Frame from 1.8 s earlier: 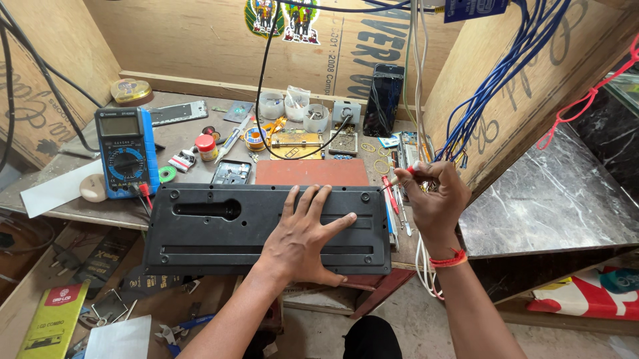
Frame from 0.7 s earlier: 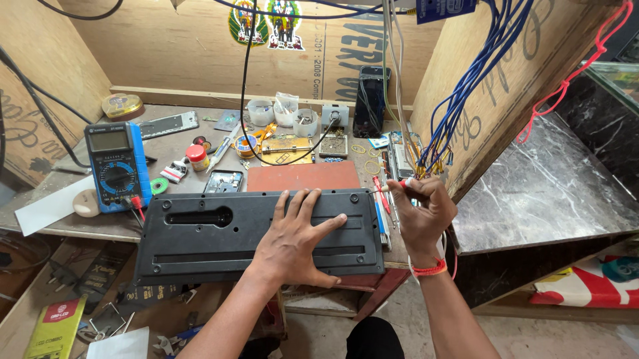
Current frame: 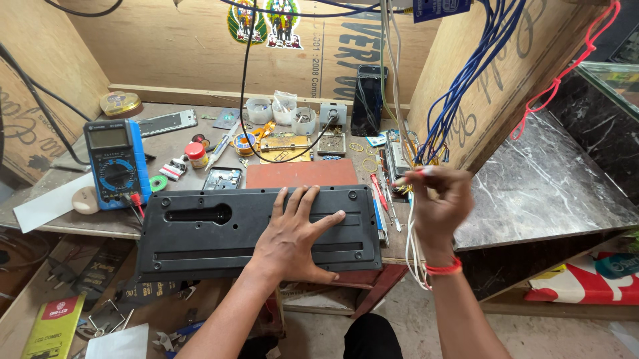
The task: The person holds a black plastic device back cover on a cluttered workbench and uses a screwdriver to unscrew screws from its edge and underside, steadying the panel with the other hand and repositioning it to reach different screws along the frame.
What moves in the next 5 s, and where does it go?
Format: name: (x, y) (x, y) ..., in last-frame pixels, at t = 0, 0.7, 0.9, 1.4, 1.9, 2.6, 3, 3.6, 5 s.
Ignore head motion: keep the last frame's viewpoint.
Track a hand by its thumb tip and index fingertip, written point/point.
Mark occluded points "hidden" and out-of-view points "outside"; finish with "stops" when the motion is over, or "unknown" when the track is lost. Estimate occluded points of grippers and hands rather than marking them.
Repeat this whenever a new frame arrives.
black plastic keyboard back cover: (259, 230) (258, 231) (259, 230) (259, 231) (262, 231) (273, 230) (276, 251) (274, 258) (268, 249)
small red screwdriver with white cap: (411, 177) (403, 222) (397, 222) (407, 222) (382, 281) (391, 278) (405, 266) (400, 250) (374, 254)
left hand: (334, 281)/(342, 213) (331, 279)/(341, 212) (331, 280)/(340, 212) (334, 280)/(343, 212) (331, 231)/(340, 202) (157, 239)/(170, 246) (165, 302)/(173, 294) (158, 318)/(179, 309) (195, 306)/(174, 286)
right hand: (410, 171)/(431, 172) (397, 224)/(399, 220) (390, 223)/(393, 221) (396, 219)/(399, 217) (374, 272)/(368, 263) (372, 262)/(374, 261) (387, 252)/(385, 253) (383, 237)/(381, 240) (353, 252)/(357, 248)

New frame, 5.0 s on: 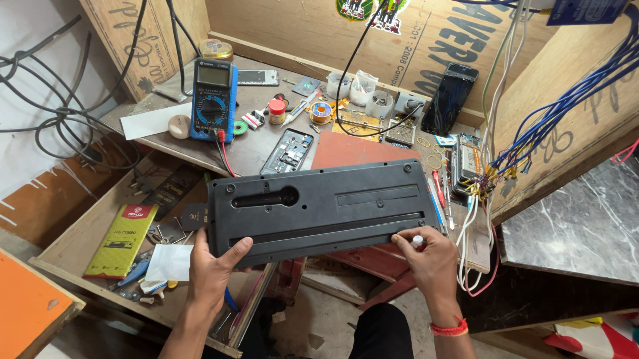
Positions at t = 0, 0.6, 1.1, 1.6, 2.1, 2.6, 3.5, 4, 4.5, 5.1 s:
small red screwdriver with white cap: (416, 244) (419, 243) (444, 226) (426, 226) (421, 224) (423, 225) (414, 224) stops
left hand: (248, 240)/(230, 220) (248, 243)/(231, 224) (248, 241)/(230, 223) (248, 242)/(206, 204) stops
right hand: (396, 237)/(401, 235) (397, 236)/(402, 235) (445, 231)/(459, 204) (432, 221)/(452, 217) (424, 221)/(443, 216) (428, 220)/(447, 216) (411, 225)/(428, 219) (415, 229)/(427, 224) (417, 224)/(434, 221) (416, 230)/(429, 225)

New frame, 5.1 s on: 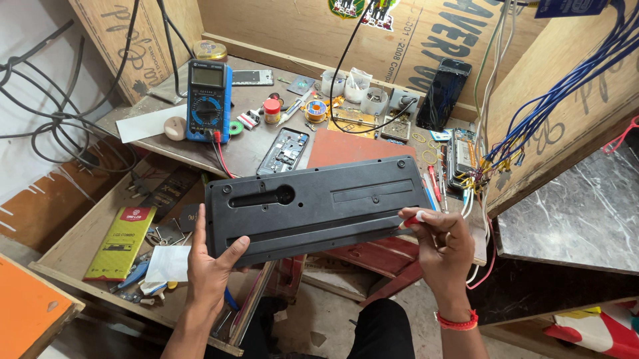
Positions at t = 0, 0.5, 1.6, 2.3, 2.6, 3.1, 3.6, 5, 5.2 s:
small red screwdriver with white cap: (409, 221) (372, 207) (398, 256) (406, 244) (405, 240) (411, 239) (426, 231) (420, 223) (420, 224)
right hand: (413, 225)/(425, 219) (380, 221)/(383, 214) (394, 288)/(412, 237) (389, 264)/(422, 221) (402, 251)/(419, 216) (402, 250)/(424, 212) (429, 237)/(428, 216) (412, 226)/(444, 210) (411, 227)/(444, 213)

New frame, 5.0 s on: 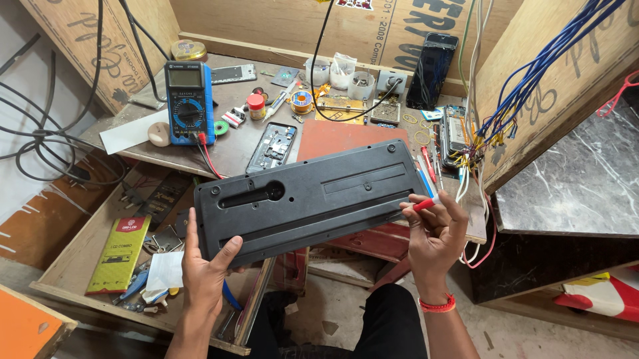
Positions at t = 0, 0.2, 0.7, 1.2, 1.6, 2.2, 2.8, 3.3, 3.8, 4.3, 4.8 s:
small red screwdriver with white cap: (416, 207) (417, 209) (405, 209) (409, 209) (405, 210) (407, 210) (404, 210) (414, 211) (410, 209) stops
right hand: (409, 211)/(440, 192) (408, 212)/(439, 195) (399, 216)/(417, 197) (398, 208)/(424, 197) (404, 211)/(414, 200) (414, 207)/(427, 203) (407, 211)/(420, 208) (411, 206)/(436, 208) (408, 211)/(426, 211) (403, 214)/(417, 211) (403, 212)/(417, 209)

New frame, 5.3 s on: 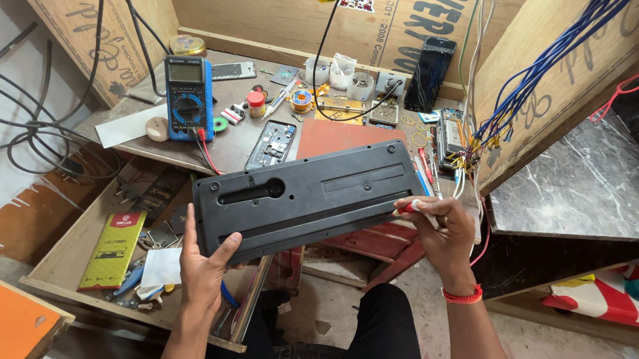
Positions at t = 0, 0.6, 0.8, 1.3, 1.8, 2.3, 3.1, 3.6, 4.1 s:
small red screwdriver with white cap: (404, 208) (406, 208) (408, 207) (406, 208) (403, 209) (405, 205) (409, 206) (460, 187) (444, 190)
right hand: (408, 211)/(419, 207) (411, 211)/(421, 207) (408, 210)/(422, 209) (408, 209)/(420, 206) (404, 211)/(417, 207) (403, 212)/(421, 205) (413, 207)/(427, 204) (452, 185)/(447, 180) (444, 190)/(435, 187)

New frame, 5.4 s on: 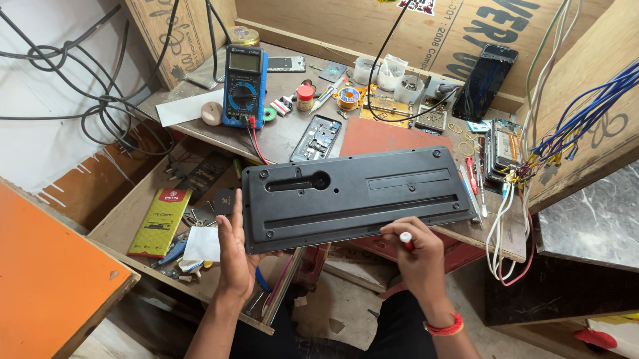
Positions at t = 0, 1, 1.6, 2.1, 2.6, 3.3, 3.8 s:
small red screwdriver with white cap: (407, 243) (387, 241) (386, 246) (390, 252) (404, 242) (407, 218) (398, 216)
right hand: (390, 235)/(386, 228) (377, 236)/(371, 226) (380, 241)/(372, 227) (380, 244)/(371, 229) (392, 244)/(385, 216) (408, 217)/(427, 208) (399, 214)/(419, 207)

